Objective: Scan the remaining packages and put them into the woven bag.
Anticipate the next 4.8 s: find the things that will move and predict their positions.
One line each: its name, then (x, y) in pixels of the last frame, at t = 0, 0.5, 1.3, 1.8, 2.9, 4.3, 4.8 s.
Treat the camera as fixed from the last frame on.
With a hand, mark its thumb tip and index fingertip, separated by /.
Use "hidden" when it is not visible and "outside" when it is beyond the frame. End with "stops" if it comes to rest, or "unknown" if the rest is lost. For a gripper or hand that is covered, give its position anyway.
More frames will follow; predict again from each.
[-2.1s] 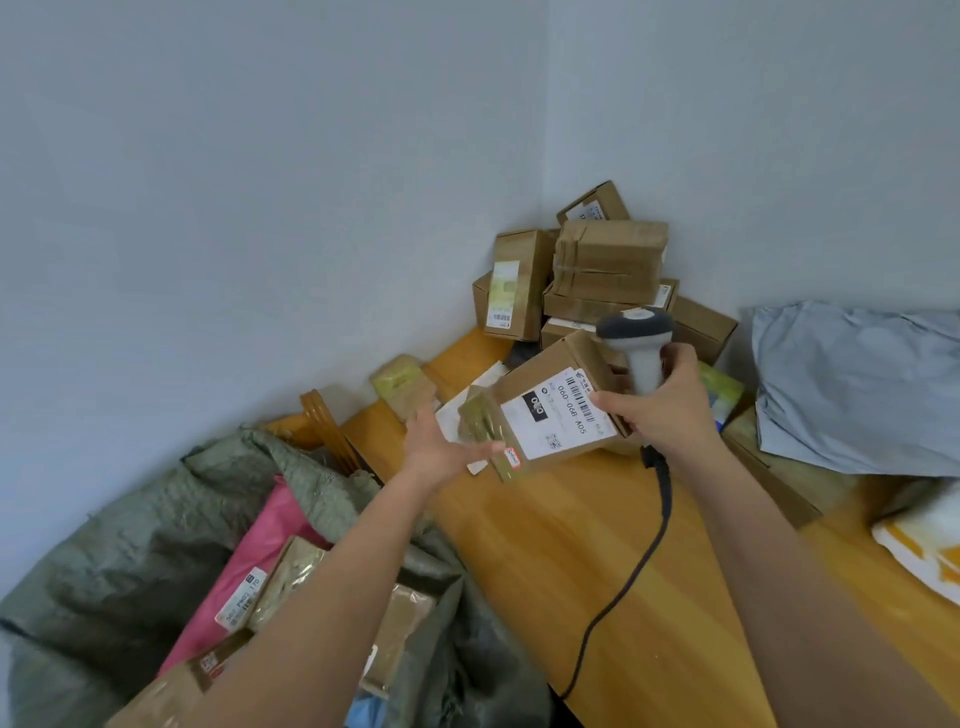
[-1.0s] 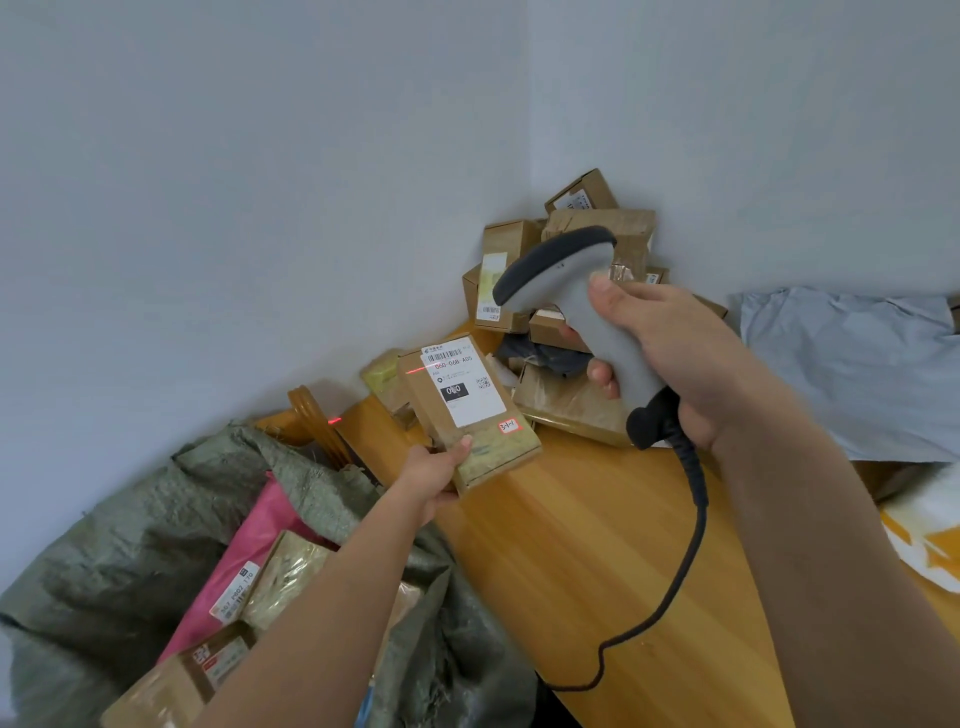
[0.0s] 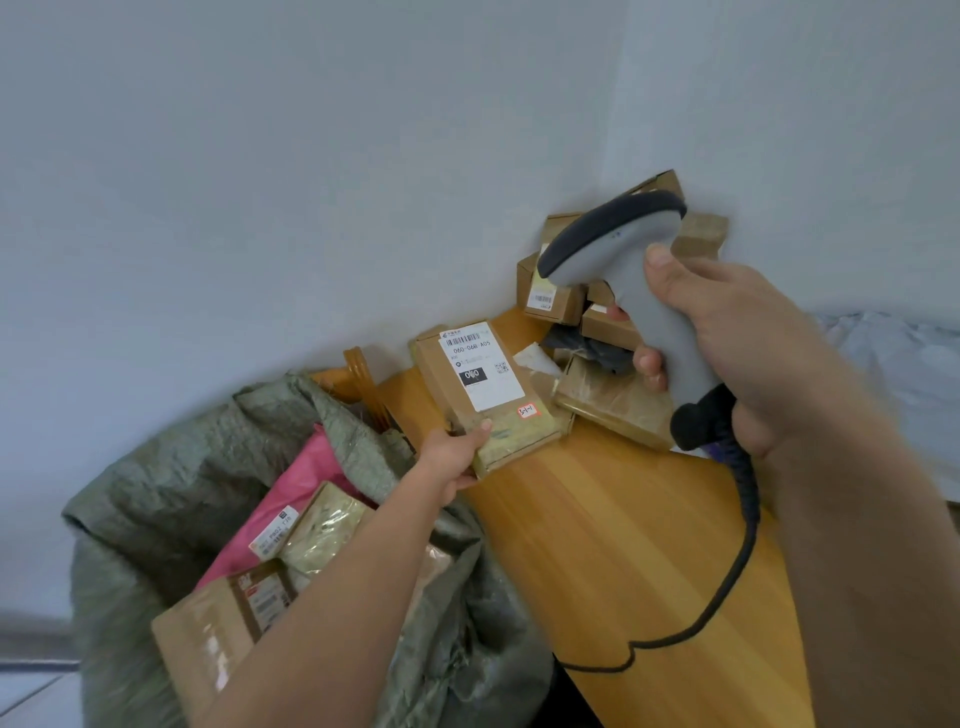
gray corded barcode scanner: (648, 288) (507, 328) (683, 344) (699, 366) (688, 380) (735, 353) (811, 326)
cardboard box with yellowish tape and white label: (485, 395) (286, 465) (299, 523) stops
small cardboard box with red-marked label: hidden (529, 398) (529, 398) (547, 412) (610, 393) (573, 384) (555, 383)
small white envelope: (535, 362) (535, 362) (535, 362) (536, 358) (558, 508) stops
left hand: (492, 424)/(474, 434) (308, 483)/(311, 506) (537, 442)/(524, 397) (521, 435)/(531, 374) (603, 418)/(608, 413) (581, 421)/(548, 415) (566, 418)/(540, 416)
right hand: (645, 237)/(616, 276) (493, 289)/(485, 323) (675, 315)/(659, 336) (695, 343)/(678, 355) (634, 403)/(689, 370) (734, 321)/(704, 341) (817, 272)/(765, 303)

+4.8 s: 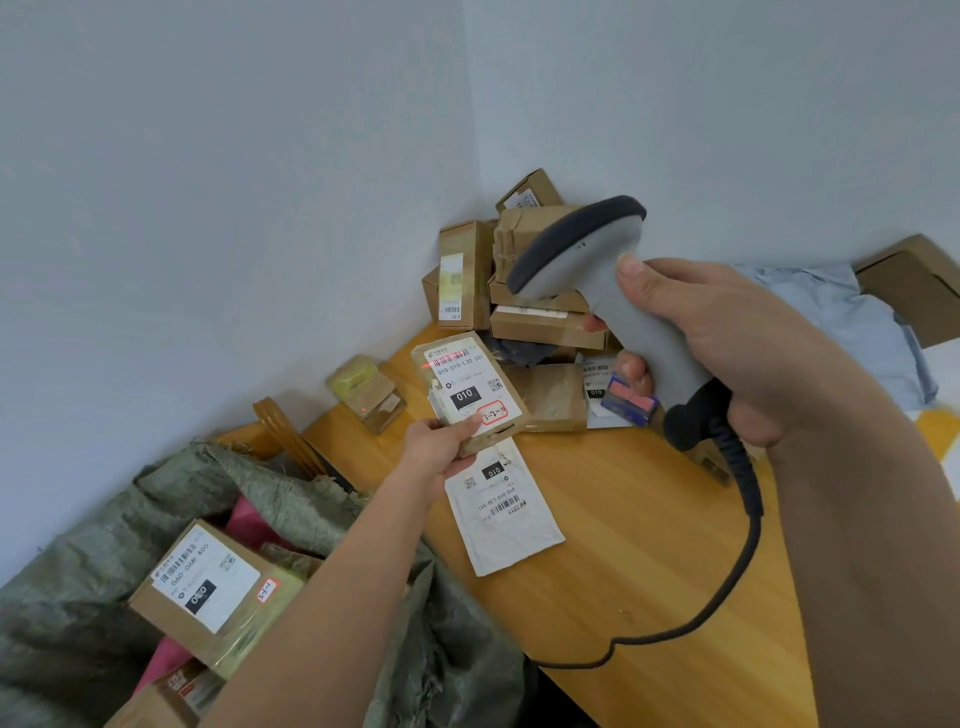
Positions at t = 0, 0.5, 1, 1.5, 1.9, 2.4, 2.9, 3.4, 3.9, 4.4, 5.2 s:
gray corded barcode scanner: (622, 296) (499, 329) (327, 453) (548, 417) (637, 432) (672, 452) (661, 469) (710, 491) (768, 561) (684, 614) (521, 635)
small cardboard box with red-marked label: (470, 389) (373, 438) (157, 619) stops
small white envelope: (502, 506) (502, 506) (502, 506) (502, 506) (534, 518) (562, 528) (549, 529) (516, 484) (495, 474) (461, 465) (268, 552)
left hand: (481, 421)/(460, 424) (369, 460)/(362, 470) (213, 595)/(182, 637) (470, 524)/(468, 511) (569, 577)/(569, 549) (570, 562)/(506, 515) (546, 575)/(532, 562) (528, 543)/(512, 534) (506, 548)/(490, 534) (461, 557)/(445, 537) (246, 681)/(240, 646)
right hand: (612, 249)/(586, 283) (471, 285)/(468, 322) (286, 426)/(306, 448) (526, 390)/(521, 408) (620, 410)/(615, 427) (659, 423)/(651, 444) (648, 443)/(639, 469) (693, 448)/(669, 471) (755, 508)/(703, 541) (662, 551)/(613, 579) (481, 596)/(467, 603)

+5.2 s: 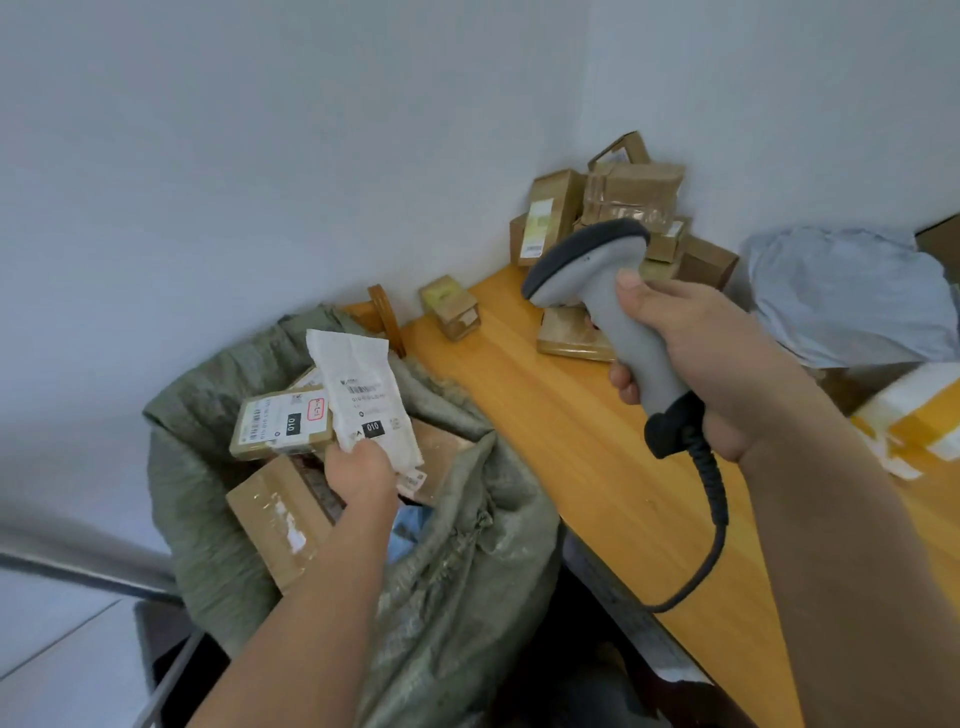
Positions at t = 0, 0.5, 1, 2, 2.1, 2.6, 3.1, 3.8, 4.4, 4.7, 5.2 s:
gray corded barcode scanner: (622, 311) (666, 352) outside outside outside outside outside (883, 378) (878, 414) (869, 405) (872, 401)
small white envelope: (365, 399) (376, 476) (394, 467) stops
gray plastic mailer: (847, 296) (847, 296) (847, 296) (847, 296) (831, 294) (747, 303) (754, 327) (640, 457) (667, 474) (663, 467) (633, 504)
left hand: (364, 448)/(357, 431) (417, 469)/(385, 446) (691, 371)/(671, 342) (864, 352)/(920, 300) (897, 350)/outside (779, 363)/(824, 327) (759, 355)/(768, 351) (598, 469)/(564, 472) (642, 478)/(629, 446) (691, 480)/(677, 465) (702, 477)/(659, 455)
right hand: (609, 267)/(586, 303) (651, 311)/(632, 341) outside outside outside outside outside (864, 348)/(851, 362) (853, 386)/(843, 399) (844, 380)/(835, 387) (848, 380)/(839, 383)

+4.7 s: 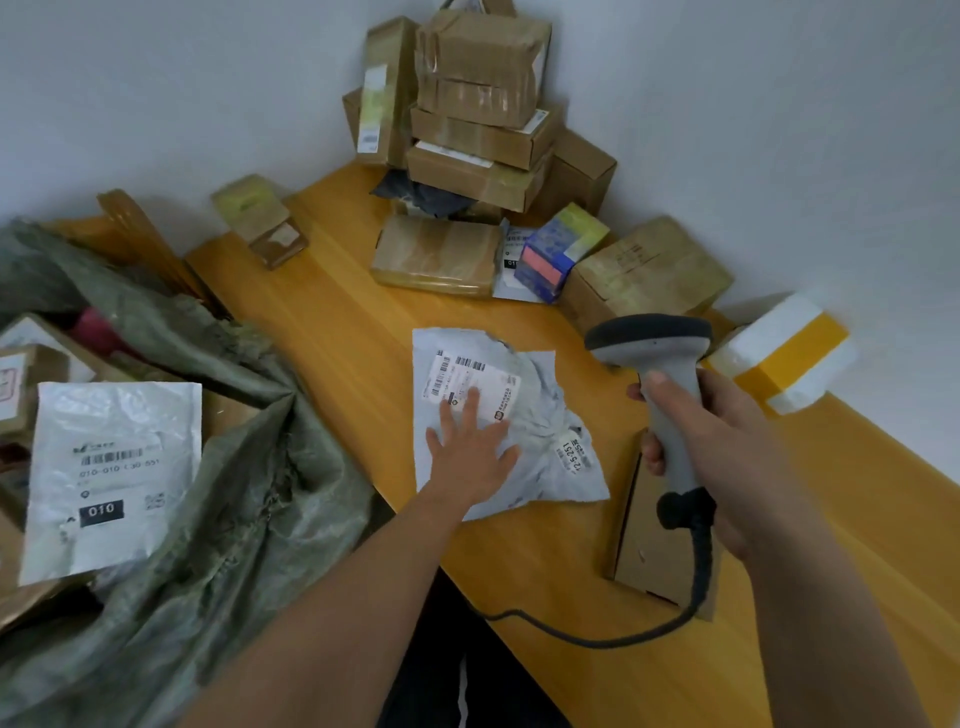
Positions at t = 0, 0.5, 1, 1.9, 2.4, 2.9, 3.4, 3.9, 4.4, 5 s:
gray corded barcode scanner: (669, 398) (680, 387) (659, 366) (608, 372) (665, 358) (606, 338) (328, 433) (288, 381) (306, 365) (158, 309)
gray plastic mailer: (502, 423) (465, 467) (462, 474) (471, 462) (469, 456) (345, 389) outside (109, 473) (84, 474) (180, 414)
green woven bag: (158, 480) (158, 480) (158, 480) (158, 480) (158, 480) (158, 480) (158, 480) (158, 480) (123, 492) (8, 520)
left hand: (517, 447)/(511, 425) (530, 442)/(496, 412) (534, 443)/(512, 390) (451, 475)/(381, 526) (435, 477)/(428, 483) (308, 440)/(314, 434) outside outside outside outside
right hand: (644, 364)/(640, 368) (658, 357)/(650, 360) (640, 345)/(635, 356) (600, 328)/(583, 370) (660, 302)/(624, 340) (543, 314)/(541, 332) (270, 454)/(269, 431) (249, 389)/(254, 376) (267, 376)/(271, 377) (102, 331)/(122, 319)

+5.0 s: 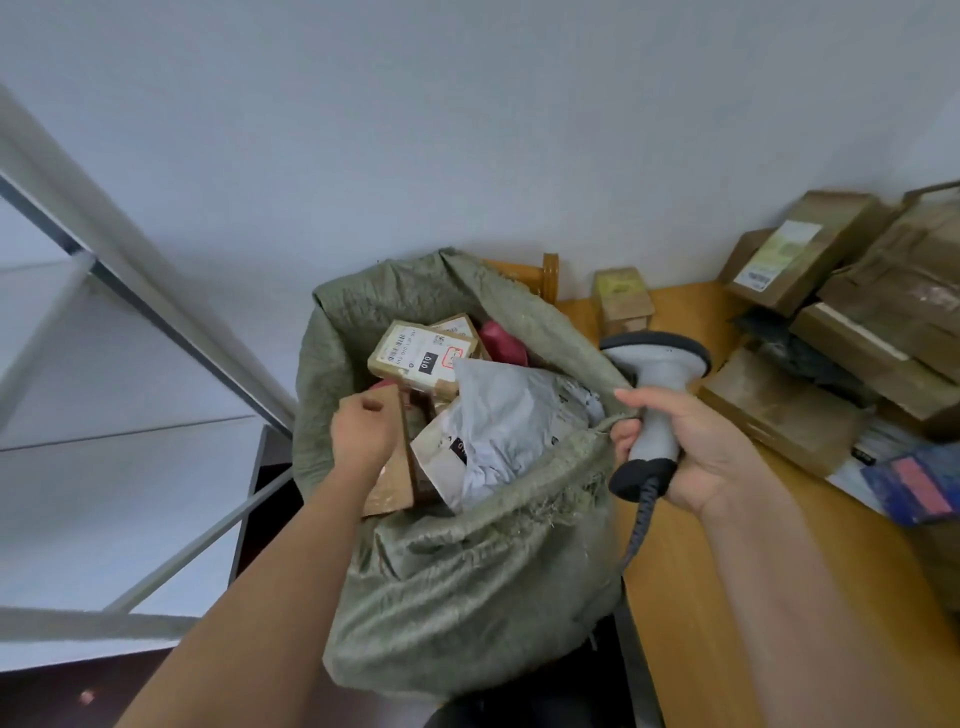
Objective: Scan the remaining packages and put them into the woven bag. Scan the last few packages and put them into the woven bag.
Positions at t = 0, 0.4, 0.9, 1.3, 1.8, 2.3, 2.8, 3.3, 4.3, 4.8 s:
gray corded barcode scanner: (657, 402) (581, 440) (621, 321) (660, 328) (671, 369) (709, 473) outside outside outside outside
green woven bag: (458, 473) (458, 472) (452, 462) (462, 455) (470, 459) (455, 490) (416, 423) stops
left hand: (387, 402)/(385, 411) (352, 505)/(342, 507) (196, 390)/(229, 362) (199, 375)/(222, 336) (207, 387)/(243, 359) (323, 388)/(307, 379) (644, 508)/(638, 523) outside outside outside/(951, 710)
right hand: (607, 396)/(624, 394) (540, 421)/(550, 428) (593, 300)/(620, 325) (635, 312)/(660, 344) (632, 349)/(657, 372) (676, 433)/(682, 455) outside outside outside outside

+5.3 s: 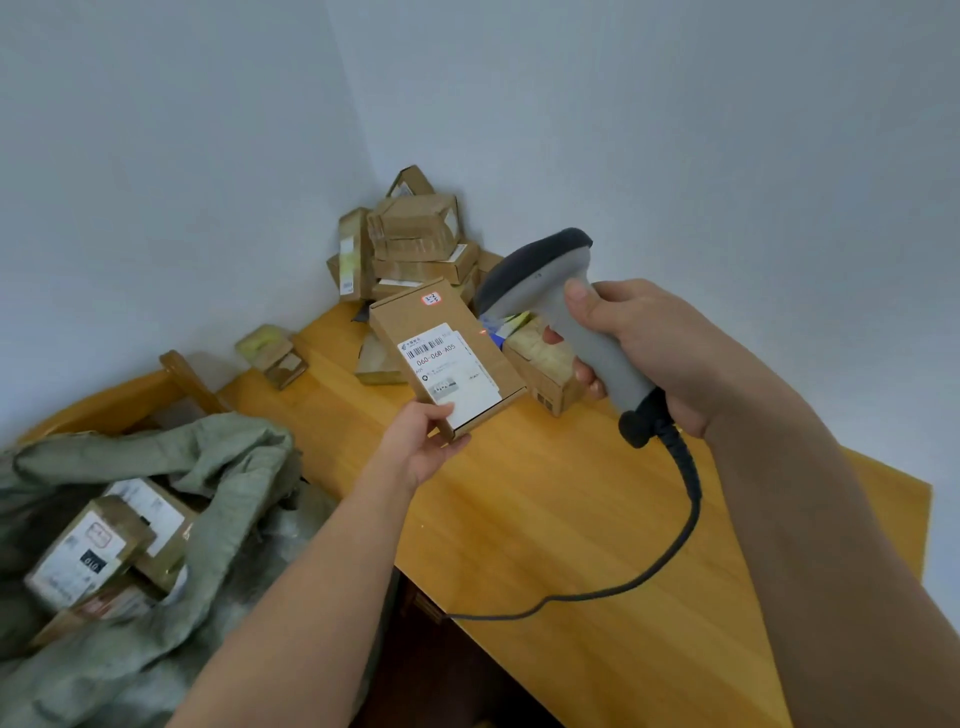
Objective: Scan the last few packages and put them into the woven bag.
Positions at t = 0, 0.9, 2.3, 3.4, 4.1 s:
gray corded barcode scanner: (573, 315) (626, 321) (373, 322) (654, 321) (598, 374)
flat brown cardboard box: (447, 356) (440, 380) (158, 588) stops
large taped cardboard box: (546, 365) (546, 365) hidden (564, 349) (506, 431)
left hand: (455, 416)/(450, 394) (463, 433)/(455, 417) (194, 429)/(184, 438) (571, 389)/(543, 329) (479, 445)/(470, 448)
right hand: (558, 279)/(545, 317) (613, 281)/(590, 325) (352, 292)/(355, 326) (642, 294)/(633, 319) (585, 353)/(582, 366)

